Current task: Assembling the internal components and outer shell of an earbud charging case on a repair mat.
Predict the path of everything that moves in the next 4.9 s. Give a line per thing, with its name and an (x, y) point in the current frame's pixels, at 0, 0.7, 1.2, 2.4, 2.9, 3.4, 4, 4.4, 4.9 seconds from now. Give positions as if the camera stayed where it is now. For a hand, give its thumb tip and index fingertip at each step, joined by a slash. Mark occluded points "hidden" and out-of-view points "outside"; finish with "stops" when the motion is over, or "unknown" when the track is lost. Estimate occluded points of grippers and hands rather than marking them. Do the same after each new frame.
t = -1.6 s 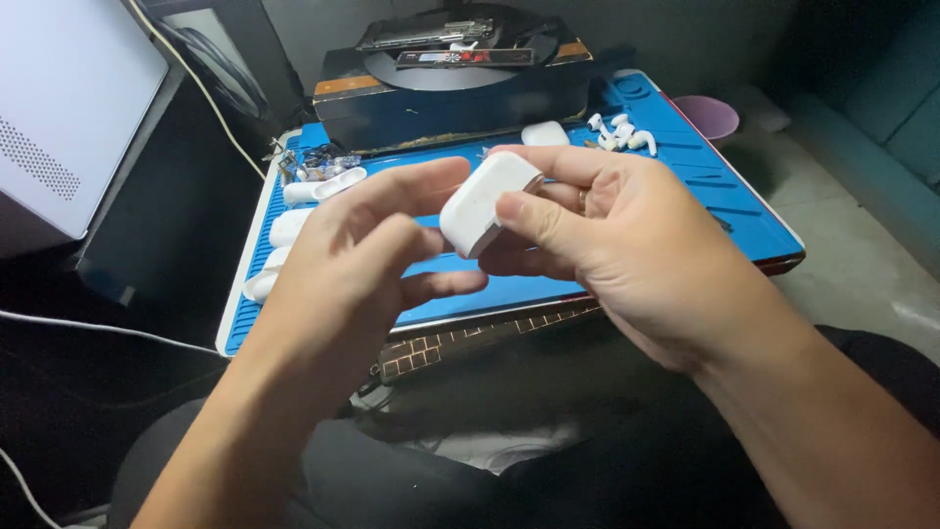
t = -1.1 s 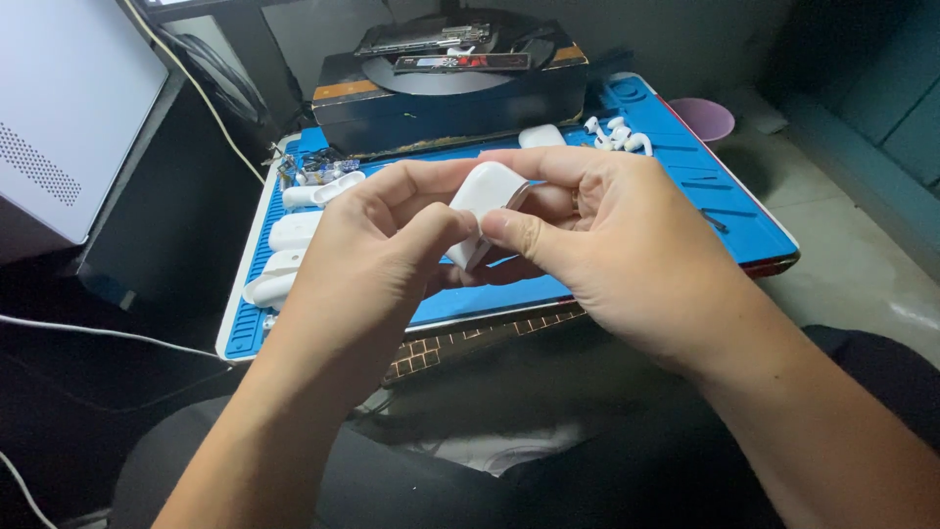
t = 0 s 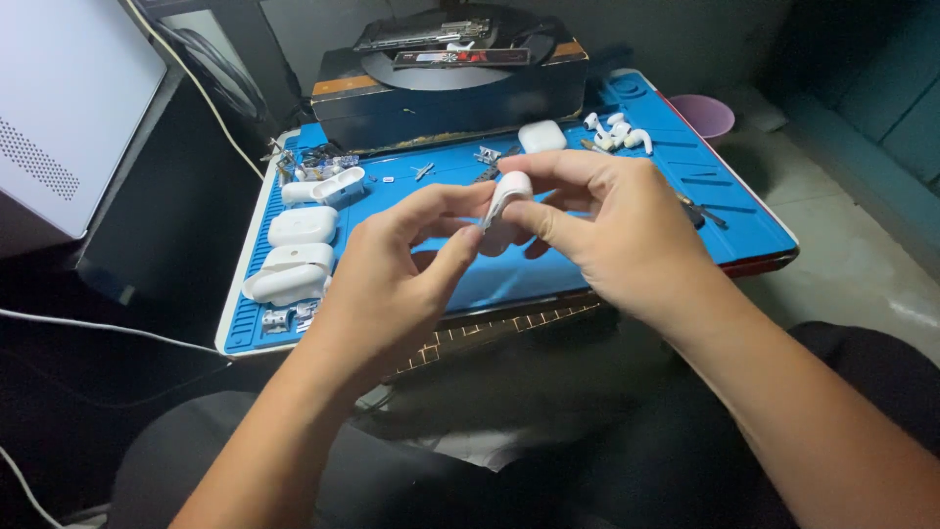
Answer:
white earbud case outer shell: (505, 210) (499, 241) (503, 244) (517, 231) (499, 225) (503, 224) (539, 258) (537, 241) (523, 227)
earbud case inner assembly: hidden hidden hidden (515, 228) (496, 222) (498, 215) (501, 216) stops
left hand: (484, 228)/(504, 198) (498, 230)/(498, 208) (508, 227)/(494, 237) (538, 246)/(529, 224) (499, 249)/(487, 215) (496, 234)/(486, 223) (511, 253)/(507, 256) (492, 235)/(494, 248) (488, 211)/(487, 224)
right hand: (498, 213)/(487, 168) (502, 232)/(504, 219) (508, 226)/(513, 219) (547, 218)/(537, 215) (532, 198)/(528, 193) (509, 218)/(491, 200) (527, 206)/(490, 244) (518, 183)/(483, 231) (524, 187)/(484, 183)

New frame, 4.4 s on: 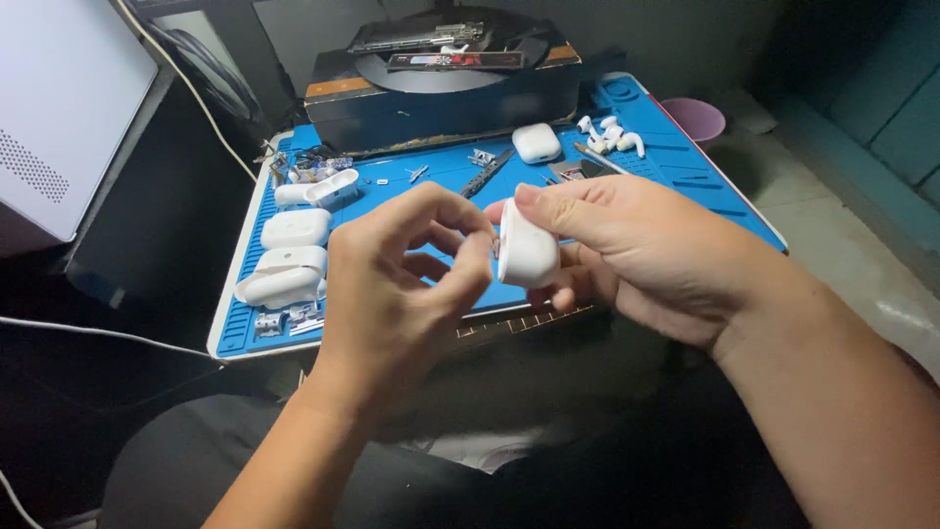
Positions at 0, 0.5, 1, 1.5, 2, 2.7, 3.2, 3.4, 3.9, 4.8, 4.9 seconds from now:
white earbud case outer shell: (530, 245) (516, 232) (514, 230) (516, 222) (512, 217) (491, 203) (485, 233) (480, 250) (479, 263) (490, 230) (490, 210)
left hand: (485, 240)/(487, 253) (481, 216)/(480, 229) (474, 219)/(480, 236) (474, 211)/(483, 228) (482, 207)/(491, 218) (484, 239)/(457, 179) (473, 262)/(472, 204) (468, 267)/(471, 225) (471, 282)/(485, 256) (472, 227)/(487, 201) (468, 198)/(494, 173)
right hand: (511, 188)/(477, 236) (517, 192)/(478, 187) (503, 216)/(474, 187) (510, 208)/(476, 181) (504, 202)/(481, 179) (489, 239)/(477, 169) (490, 267)/(474, 226) (477, 279)/(477, 253) (476, 297)/(505, 295) (478, 249)/(509, 266) (477, 231)/(486, 248)

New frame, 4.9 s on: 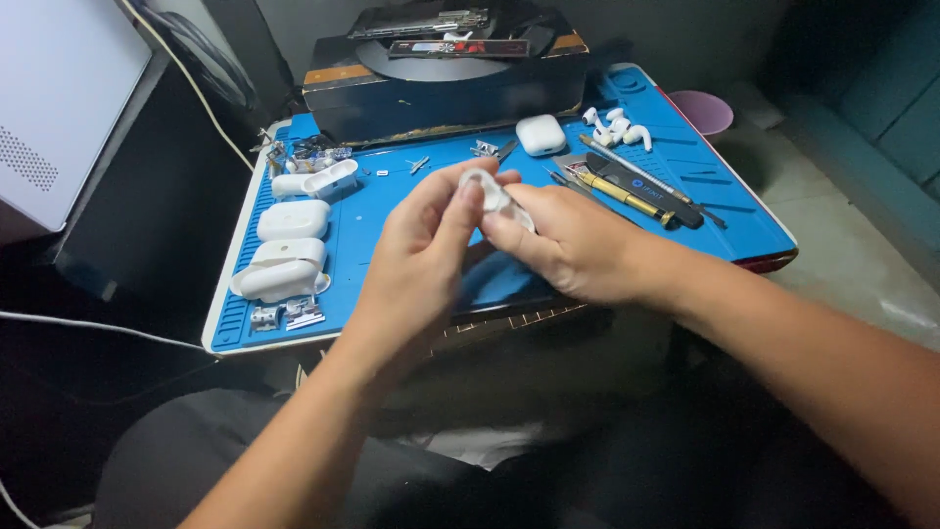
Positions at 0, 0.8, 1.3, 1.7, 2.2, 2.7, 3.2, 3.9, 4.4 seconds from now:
white earbud case outer shell: (496, 203) (498, 200) (510, 200) (492, 183) (494, 190) (498, 208) (487, 225) (481, 230) (479, 220)
earbud case inner assembly: (495, 200) (498, 197) (509, 197) (491, 181) (495, 187) (495, 205) (485, 222) (480, 227) (478, 217)
left hand: (475, 189)/(501, 164) (481, 175)/(502, 156) (491, 180)/(506, 149) (464, 170)/(474, 144) (498, 201)/(495, 174) (517, 212)/(498, 208) (500, 224)/(479, 239) (497, 227)/(470, 248) (490, 218)/(473, 235)
right hand: (483, 223)/(491, 242) (478, 212)/(498, 243) (485, 217)/(506, 240) (496, 198)/(479, 200) (525, 163)/(486, 181) (522, 177)/(497, 202) (500, 203)/(478, 216) (489, 209)/(470, 233) (497, 192)/(464, 215)

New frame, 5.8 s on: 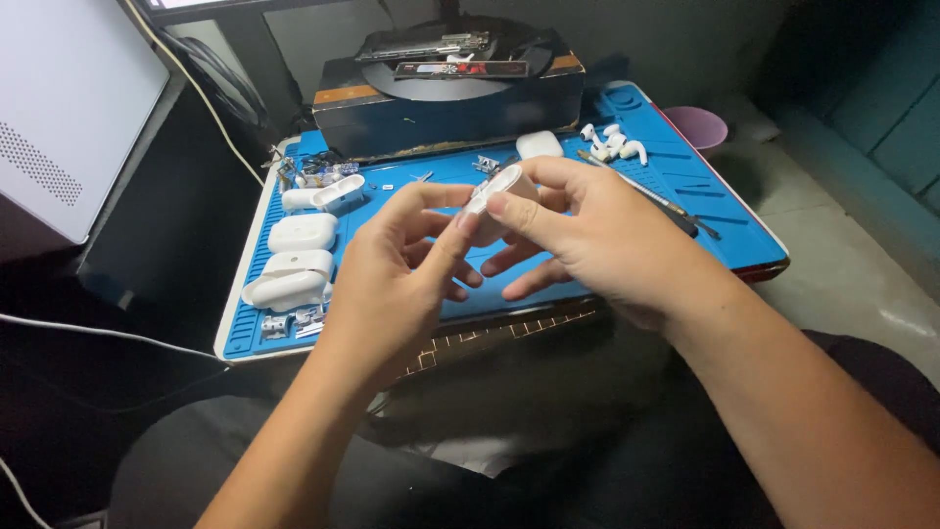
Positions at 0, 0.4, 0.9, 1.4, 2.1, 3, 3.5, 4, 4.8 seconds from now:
white earbud case outer shell: (502, 206) (514, 221) (516, 235) (544, 249) (540, 220) (540, 220) (543, 219) (538, 233) (538, 235)
earbud case inner assembly: (491, 193) (502, 207) (516, 224) (530, 240) (533, 214) (532, 213) (536, 214) (528, 228) (526, 232)
thin metal shim: (422, 176) (422, 176) (422, 176) (422, 176) hidden (423, 179) (453, 195) (496, 218) (497, 226)
left hand: (477, 218)/(482, 204) (475, 215)/(506, 213) (501, 229)/(506, 232) (480, 230)/(483, 209) (417, 175)/(432, 171) (405, 184)/(413, 180) (419, 171)/(414, 166) (485, 215)/(477, 192) (490, 227)/(484, 185)
right hand: (486, 204)/(473, 209) (487, 200)/(484, 240) (488, 202)/(488, 251) (521, 216)/(515, 246) (521, 212)/(518, 209) (519, 216)/(516, 210) (522, 213)/(518, 210) (508, 225)/(508, 227) (506, 231)/(506, 229)

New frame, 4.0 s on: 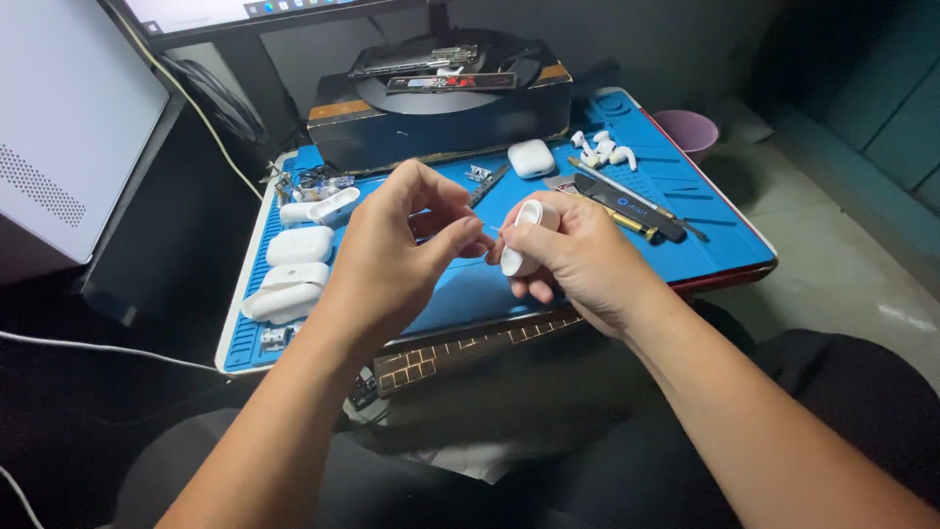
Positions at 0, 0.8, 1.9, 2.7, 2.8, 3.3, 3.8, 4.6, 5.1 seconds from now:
small metal hinge: (479, 173) (479, 173) (479, 173) (479, 173) (479, 173) (479, 173) (479, 173) (462, 156) (434, 210)
thin metal shim: (488, 228) (489, 236) (491, 234) (497, 235) hidden hidden hidden (504, 209) (499, 213)
left hand: (478, 225)/(470, 203) (482, 236)/(475, 196) (481, 230)/(465, 199) (499, 243)/(480, 207) (498, 244)/(482, 206) (504, 235)/(485, 196) (497, 238)/(482, 216) (454, 162)/(463, 148) (430, 205)/(423, 198)
right hand: (500, 235)/(501, 236) (498, 240)/(499, 238) (498, 235)/(502, 248) (498, 243)/(499, 244) (494, 250)/(495, 241) (499, 216)/(492, 233) (502, 217)/(503, 222) (507, 210)/(508, 213) (493, 218)/(494, 217)

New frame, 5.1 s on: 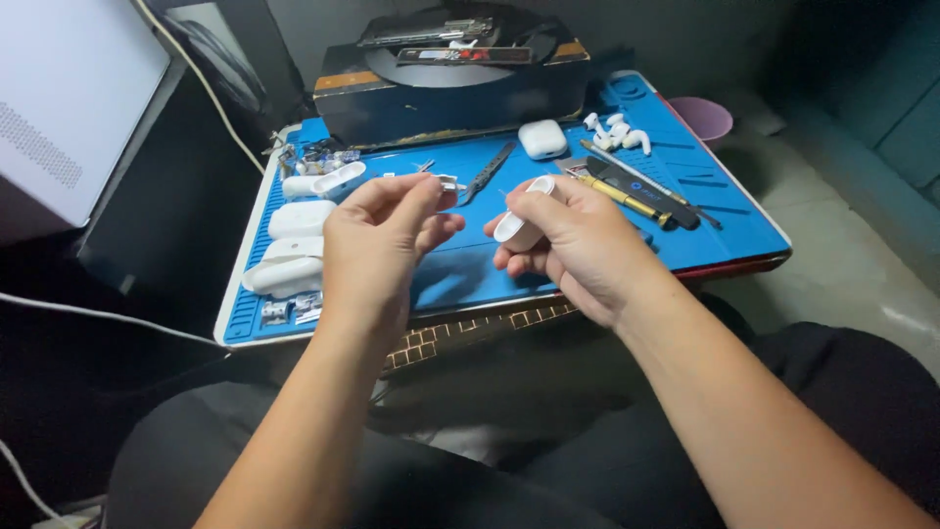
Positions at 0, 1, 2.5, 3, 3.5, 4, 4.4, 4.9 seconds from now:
earbud case inner assembly: (521, 210) (523, 213) (510, 216) (499, 217) (491, 226) (491, 225) (478, 222) (466, 208)
small metal hinge: (446, 185) (383, 289) stops
thin metal shim: (513, 191) (504, 198) (494, 207) hidden hidden hidden hidden hidden
left hand: (444, 179)/(436, 173) (297, 301)/(295, 301) (446, 197)/(451, 210) (481, 214)/(488, 199) (485, 225)/(483, 230) (480, 226)/(473, 191) (452, 225)/(450, 190) (442, 216)/(443, 191)
right hand: (507, 196)/(508, 196) (507, 200)/(506, 208) (533, 169)/(493, 210) (515, 189)/(488, 203) (496, 217)/(491, 212) (493, 214)/(489, 210) (496, 210)/(491, 206) (507, 201)/(490, 197)

